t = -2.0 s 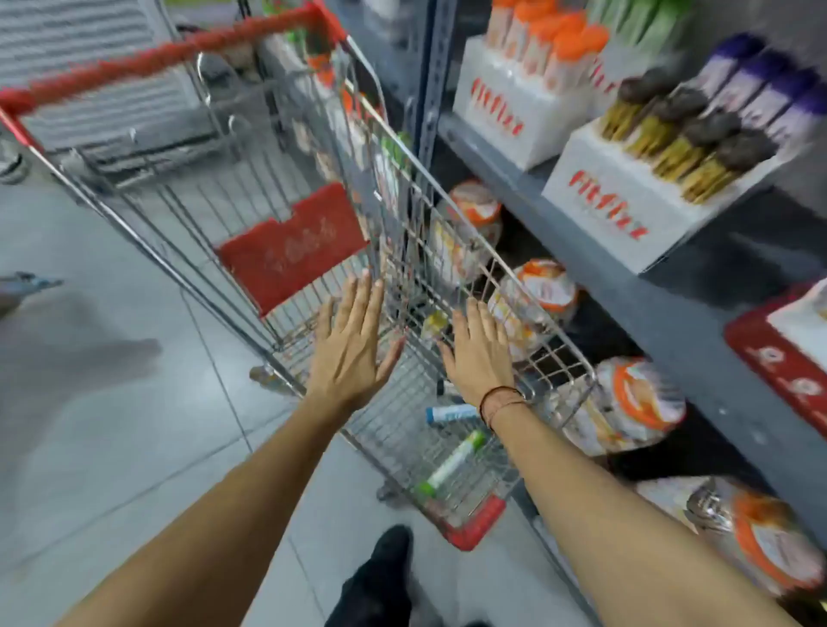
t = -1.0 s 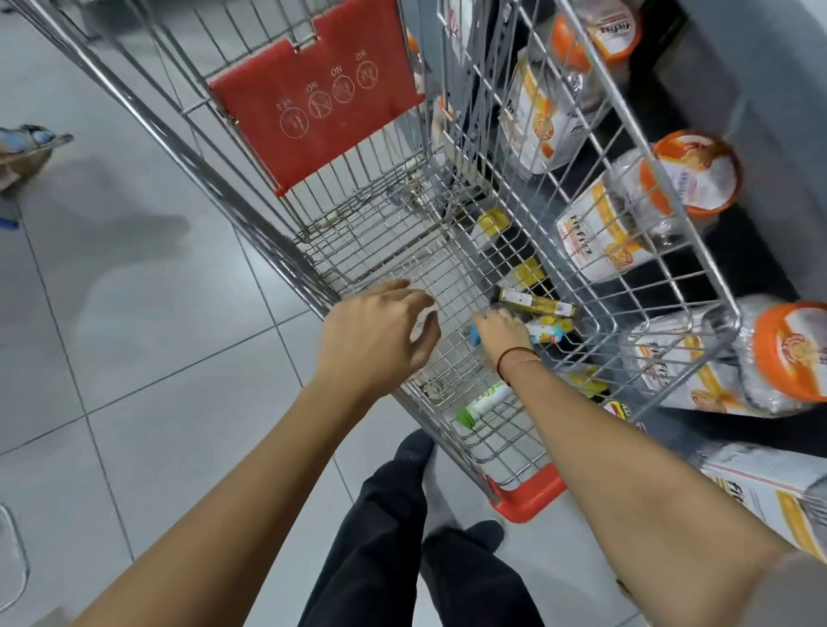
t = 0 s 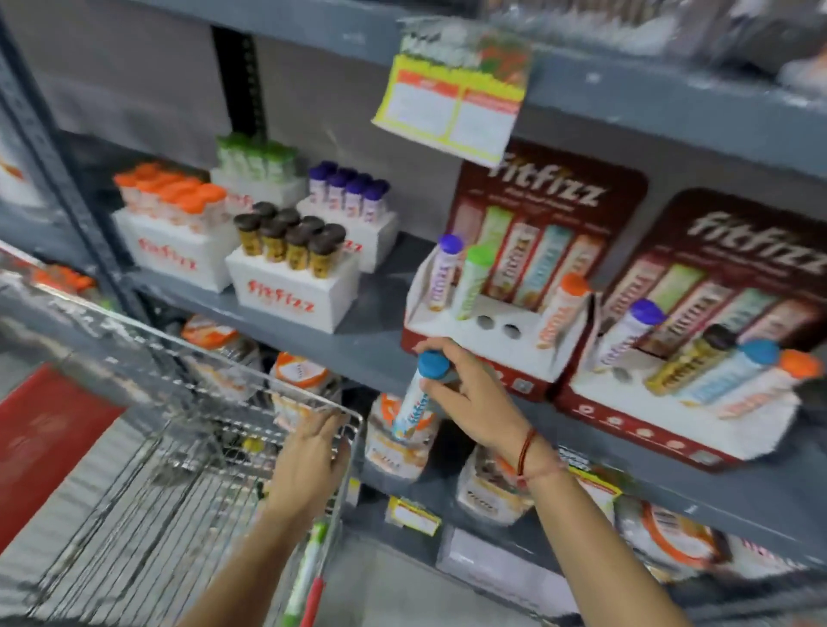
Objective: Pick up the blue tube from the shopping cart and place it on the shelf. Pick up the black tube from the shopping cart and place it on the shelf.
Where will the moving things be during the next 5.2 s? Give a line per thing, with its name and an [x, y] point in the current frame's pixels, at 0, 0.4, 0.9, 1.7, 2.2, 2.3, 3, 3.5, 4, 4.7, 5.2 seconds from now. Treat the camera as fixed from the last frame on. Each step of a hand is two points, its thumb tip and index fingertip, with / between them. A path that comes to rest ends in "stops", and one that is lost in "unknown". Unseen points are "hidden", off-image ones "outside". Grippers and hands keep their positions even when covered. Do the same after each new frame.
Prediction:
blue-capped tube: [419, 394] [589, 403] [616, 362] [540, 291] [533, 293] [532, 292] [524, 305] stops
black-capped gold tube: [287, 483] [287, 483] [287, 483] [287, 483] [287, 483] [287, 483] [287, 483] [287, 483] [287, 483] [271, 473] [313, 435]
left hand: [340, 443]/[344, 421] [472, 418]/[481, 391] [466, 426]/[474, 396] [466, 425]/[471, 385] [466, 426]/[470, 384] [465, 426]/[470, 385] [443, 409]/[442, 377] [242, 476]/[236, 455] [187, 560]/[179, 548] [191, 562]/[181, 561] [254, 510]/[253, 498]
right hand: [423, 379]/[415, 351] [593, 389]/[573, 359] [613, 326]/[609, 292] [537, 257]/[549, 237] [534, 259]/[544, 248] [533, 259]/[541, 247] [515, 264]/[527, 245] [274, 409]/[277, 404] [267, 513]/[263, 497] [271, 474]/[256, 461] [303, 424]/[307, 392]

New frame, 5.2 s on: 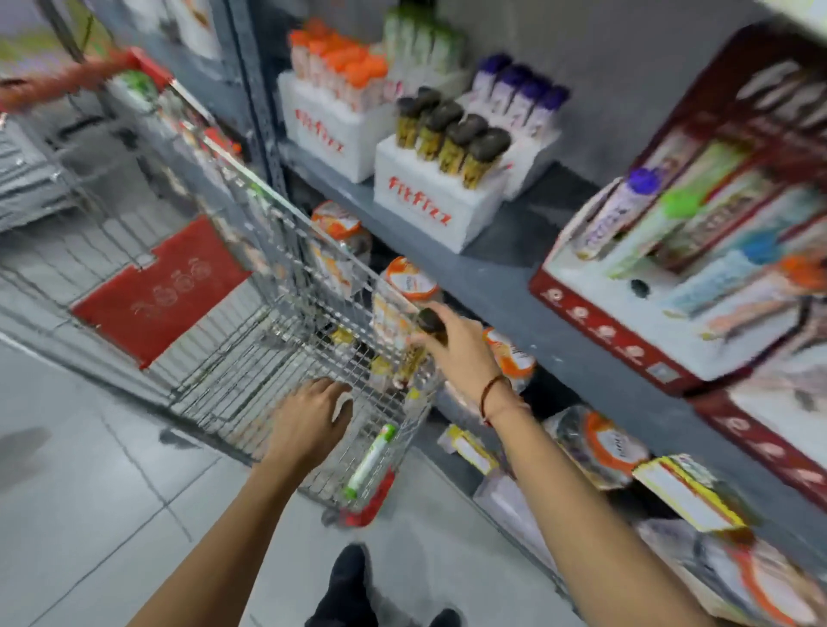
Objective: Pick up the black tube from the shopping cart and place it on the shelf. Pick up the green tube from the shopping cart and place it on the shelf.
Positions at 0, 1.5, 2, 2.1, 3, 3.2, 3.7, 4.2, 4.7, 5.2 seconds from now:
black-capped gold tube: [416, 349] [719, 306] [683, 250] [682, 249] [658, 261] stops
green-capped tube: [370, 462] [370, 462] [370, 462] [370, 462] [370, 462] [370, 462] [370, 462] [370, 462] [366, 456] [366, 401]
left hand: [351, 397]/[350, 386] [570, 391]/[584, 353] [566, 386]/[583, 344] [570, 386]/[587, 341] [556, 372]/[566, 335] [487, 345]/[496, 316] [303, 402]/[296, 382] [289, 429]/[285, 424] [290, 433]/[286, 438] [289, 441]/[286, 442]
right hand: [412, 336]/[421, 306] [774, 276]/[782, 249] [735, 217]/[738, 192] [733, 216]/[737, 190] [703, 215]/[718, 186] [575, 237]/[575, 226] [363, 386]/[357, 385] [333, 479]/[335, 476] [337, 471]/[333, 470] [359, 388]/[361, 368]

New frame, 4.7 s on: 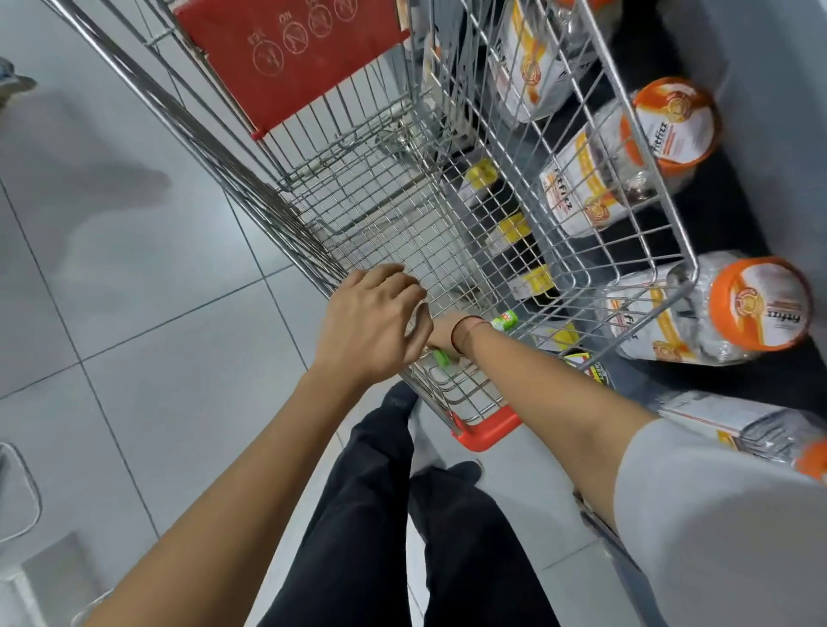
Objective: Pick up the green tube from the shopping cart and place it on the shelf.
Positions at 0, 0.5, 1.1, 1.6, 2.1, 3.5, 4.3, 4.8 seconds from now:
green-capped tube: [476, 337] [521, 293] outside outside outside outside outside outside
left hand: [424, 307]/[414, 305] [419, 314]/[414, 312] outside outside outside outside outside outside
right hand: [442, 343]/[436, 336] [525, 277]/[535, 248] unknown

